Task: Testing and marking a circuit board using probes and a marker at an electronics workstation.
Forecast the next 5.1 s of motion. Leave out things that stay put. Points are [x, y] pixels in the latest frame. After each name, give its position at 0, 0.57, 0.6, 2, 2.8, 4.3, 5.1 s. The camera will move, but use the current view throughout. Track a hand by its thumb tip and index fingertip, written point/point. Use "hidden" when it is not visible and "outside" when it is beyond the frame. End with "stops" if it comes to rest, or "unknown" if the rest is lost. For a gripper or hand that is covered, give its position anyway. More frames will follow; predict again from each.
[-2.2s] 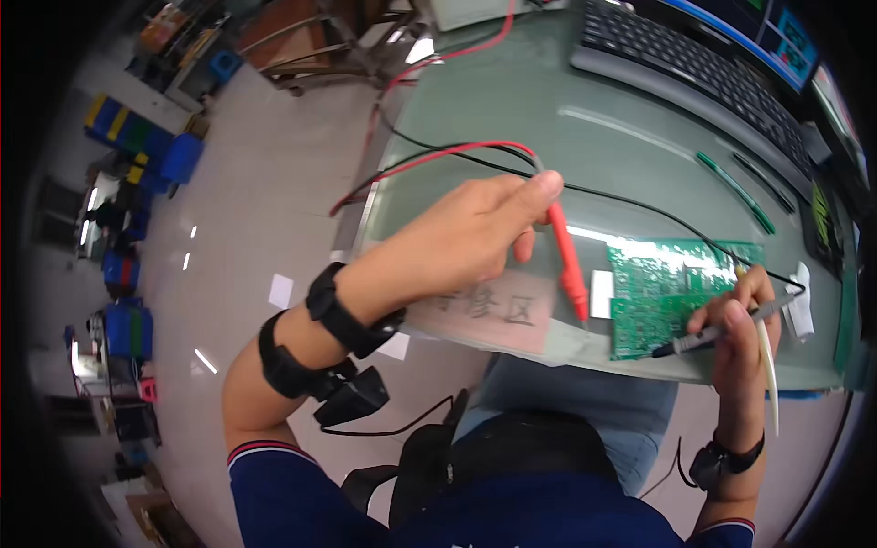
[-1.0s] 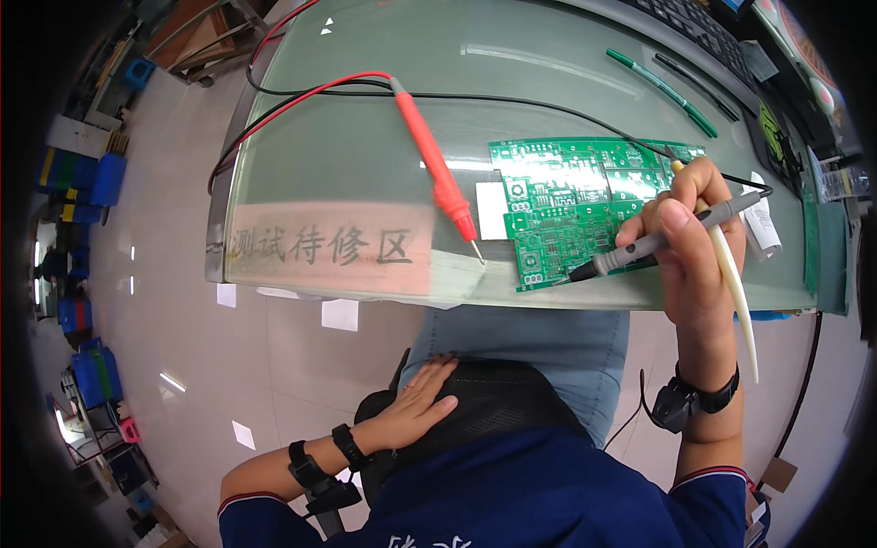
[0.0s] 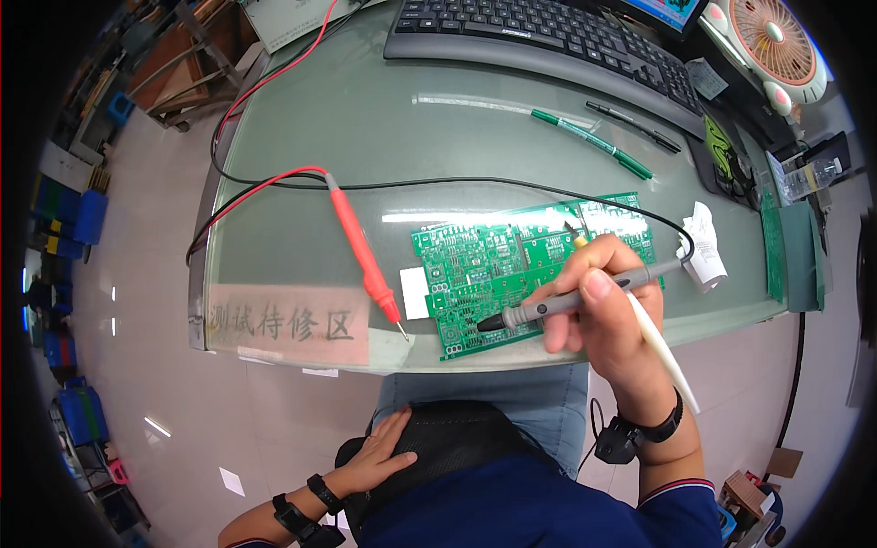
red test probe: [362, 249] [362, 249] [362, 249] [397, 234] [407, 249] [290, 97] [271, 148]
grey test probe: [575, 299] [581, 321] [578, 320] [569, 332] [569, 344] [267, 64] [241, 89]
white-handled scraping knife: [639, 318] [611, 347] [607, 348] [581, 350] [578, 359] [564, 94] [678, 128]
left hand: [415, 457]/[407, 412] [380, 342]/[380, 302] [382, 317]/[379, 280] [432, 313]/[432, 288] [435, 325]/[436, 307] [315, 79]/[321, 78] [278, 86]/[297, 134]
right hand: [575, 274]/[572, 288] [536, 318]/[564, 307] [531, 320]/[558, 309] [498, 345]/[534, 327] [490, 352]/[532, 338] [548, 75]/[550, 66] [672, 99]/[678, 93]

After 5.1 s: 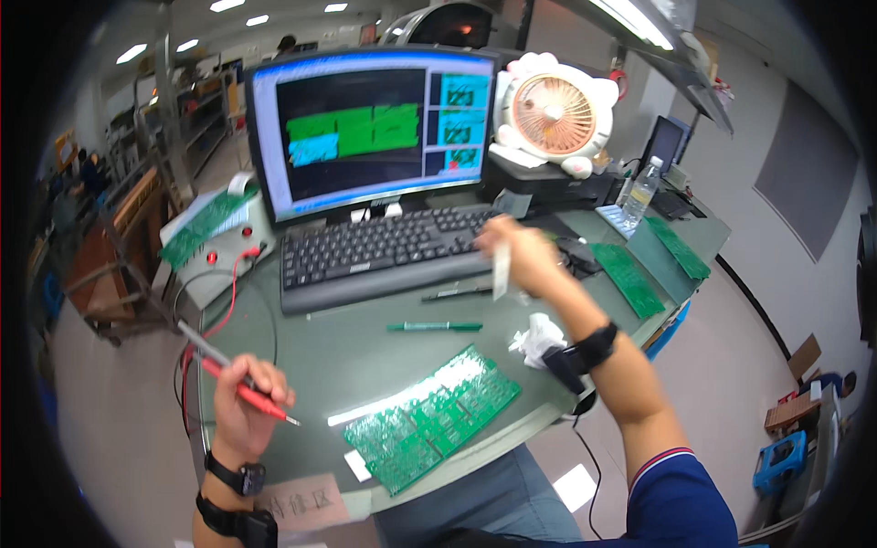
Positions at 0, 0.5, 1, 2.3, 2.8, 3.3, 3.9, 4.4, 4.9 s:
red test probe: [247, 393] [295, 420] [288, 420] hidden hidden [351, 487] [309, 466] hidden hidden
grey test probe: [217, 356] [293, 394] [286, 395] hidden hidden hidden [303, 457] hidden hidden
white-handled scraping knife: [502, 267] [599, 282] [559, 352] [472, 490] [480, 496] [474, 498] [481, 510] [445, 509] [414, 485]
green circuit board: [433, 418] [436, 420] [431, 421] [442, 438] [437, 435] [441, 429] [437, 431] stops
black folding magnifier: [568, 262] [569, 262] [504, 333] [389, 496] [382, 504] [392, 493] [391, 492] [385, 497] [387, 500]
left hand: [238, 354]/[260, 383] [322, 422]/[341, 459] [325, 432]/[345, 461] [349, 472]/[354, 495] [342, 486]/[348, 502] [354, 481]/[365, 493] [349, 482]/[367, 495] [353, 485]/[361, 497] [358, 486]/[365, 501]
right hand: [488, 249]/[493, 239] [580, 279]/[586, 278] [514, 345]/[526, 340] [457, 490]/[470, 493] [451, 501]/[461, 506] [443, 503]/[445, 499] [446, 512]/[439, 513] [429, 513]/[423, 500] [435, 498]/[430, 483]

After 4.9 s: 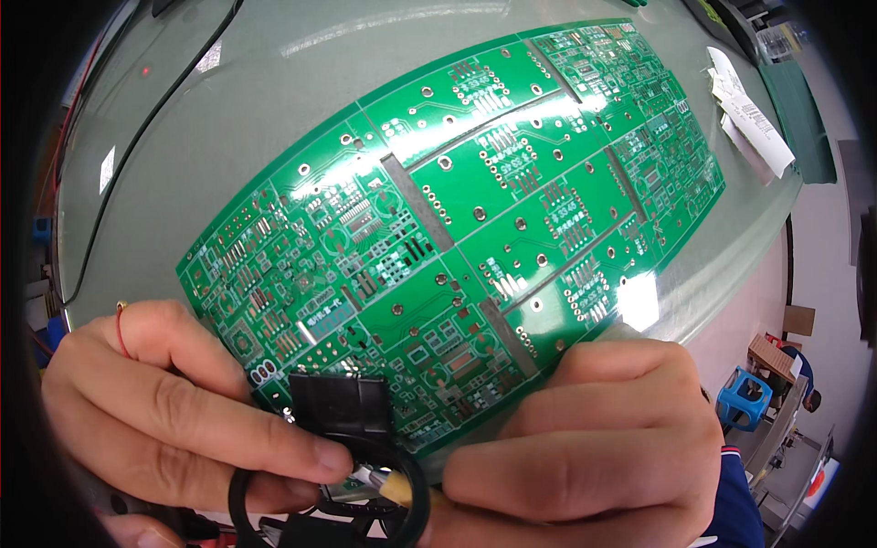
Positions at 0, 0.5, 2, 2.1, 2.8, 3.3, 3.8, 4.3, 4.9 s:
red test probe: hidden hidden [112, 438] [108, 434] [72, 373] [125, 366] [162, 375] [159, 371] [164, 356]
grey test probe: hidden hidden [89, 373] [88, 375] [58, 292] [114, 247] [162, 239] [155, 221] [167, 202]
white-handled scraping knife: [403, 490] [412, 492] [430, 513] [461, 517] hidden [606, 541] [595, 526] [589, 522] [587, 532]
green circuit board: [473, 236] [452, 235] [519, 181] [532, 169] [249, 332] [311, 289] [317, 281] [307, 281] [367, 261]
black folding magnifier: [334, 466] [323, 448] [310, 539] [320, 536] outside stops
left hand: outside/[273, 494] [198, 533]/[265, 481] [198, 504]/[290, 458] [191, 503]/[289, 457] [106, 463]/[222, 490] [187, 470]/[250, 473] [223, 493]/[253, 450] [222, 493]/[242, 448] [221, 464]/[265, 438]
right hand: [469, 527]/[467, 528] [470, 494]/[428, 493] outside [417, 544]/outside unknown

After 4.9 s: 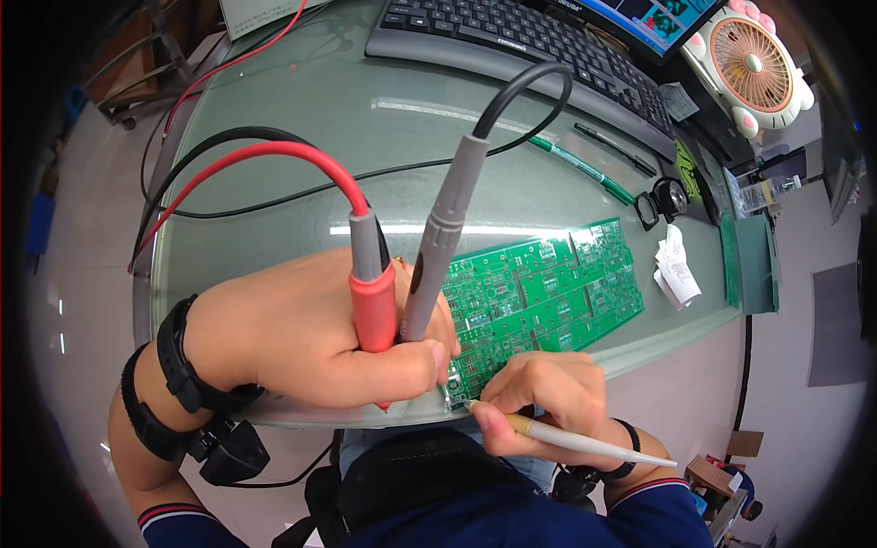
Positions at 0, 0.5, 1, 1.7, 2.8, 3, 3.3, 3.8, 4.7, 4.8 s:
white-handled scraping knife: [565, 438] [567, 436] [560, 455] [558, 459] [552, 460] [555, 456] [559, 455] [562, 444] [568, 422] [568, 422]
right hand: [470, 408]/[505, 412] [474, 407]/[508, 412] [475, 434]/[498, 422] [475, 438]/[498, 425] [472, 432]/[503, 424] stops

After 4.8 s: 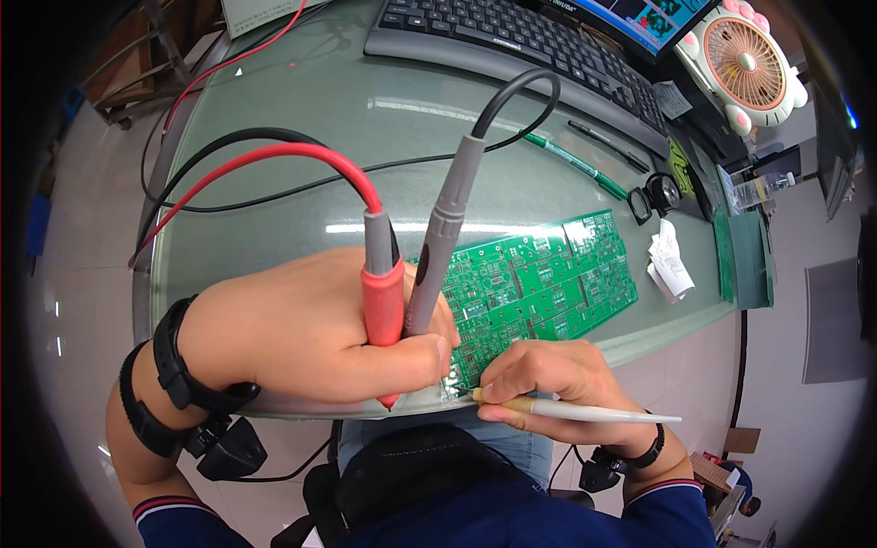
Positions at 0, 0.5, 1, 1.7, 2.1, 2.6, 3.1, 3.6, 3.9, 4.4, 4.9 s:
red test probe: [384, 306] [373, 305] [411, 311] [327, 330] [339, 343] [340, 346] [341, 331] [340, 328] [346, 336] [380, 360] [357, 253]
grey test probe: [440, 241] [421, 248] [483, 285] [566, 342] [565, 345] [567, 349] [566, 347] [565, 346] [568, 355] [579, 339] [378, 190]
white-handled scraping knife: [566, 411] [579, 409] [618, 392] [582, 377] [579, 376] [574, 384] [574, 383] [573, 382] [571, 389] [590, 386] [578, 416]
left hand: [438, 357]/[403, 370] [431, 354]/[423, 372] [505, 374]/[445, 408] [417, 350]/[403, 290] [419, 368]/[406, 305] [416, 370]/[407, 311] [419, 355]/[400, 298] [420, 352]/[400, 297] [423, 361]/[411, 303] [458, 406]/[482, 337] [434, 278]/[424, 356]
right hand: [485, 418]/[498, 402] [489, 414]/[488, 399] [520, 355]/[494, 285] [509, 354]/[544, 336] [503, 361]/[540, 340] [497, 362]/[537, 347] unknown

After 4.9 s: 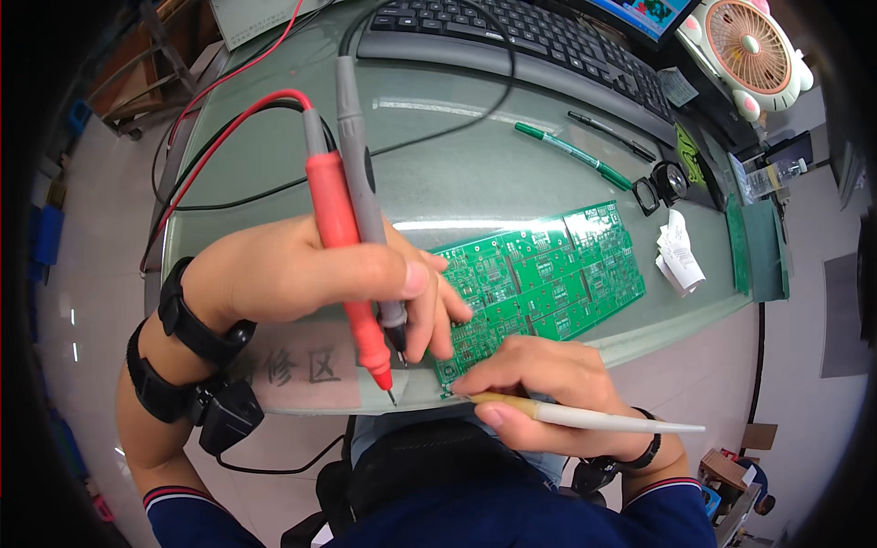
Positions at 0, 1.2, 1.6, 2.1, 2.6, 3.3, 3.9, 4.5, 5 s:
red test probe: [344, 253] [375, 255] [389, 264] [394, 261] [389, 264] [372, 294] [366, 289] [359, 290] [357, 289]
grey test probe: [362, 192] [404, 197] [421, 206] [426, 206] [419, 211] [404, 248] [392, 241] [382, 240] [380, 240]
white-handled scraping knife: [575, 416] [564, 413] [565, 418] [564, 419] [561, 428] [580, 413] [589, 403] [577, 418] hidden
green circuit board: [537, 285] [524, 287] [529, 286] [532, 285] [530, 287] [532, 266] stops
left hand: [416, 276]/[415, 353] [433, 303]/[428, 363] [453, 307]/[437, 352] [448, 301]/[436, 362] [454, 312]/[430, 357] [434, 335]/[458, 343] [438, 332]/[447, 347] [426, 334]/[448, 353] [424, 335]/[446, 354]
right hand: [481, 416]/[472, 395] [464, 397]/[492, 387] [468, 397]/[493, 389] [467, 398]/[496, 392] [470, 397]/[501, 392] [485, 383]/[519, 379] [493, 400]/[520, 377] [489, 399]/[516, 389] unknown

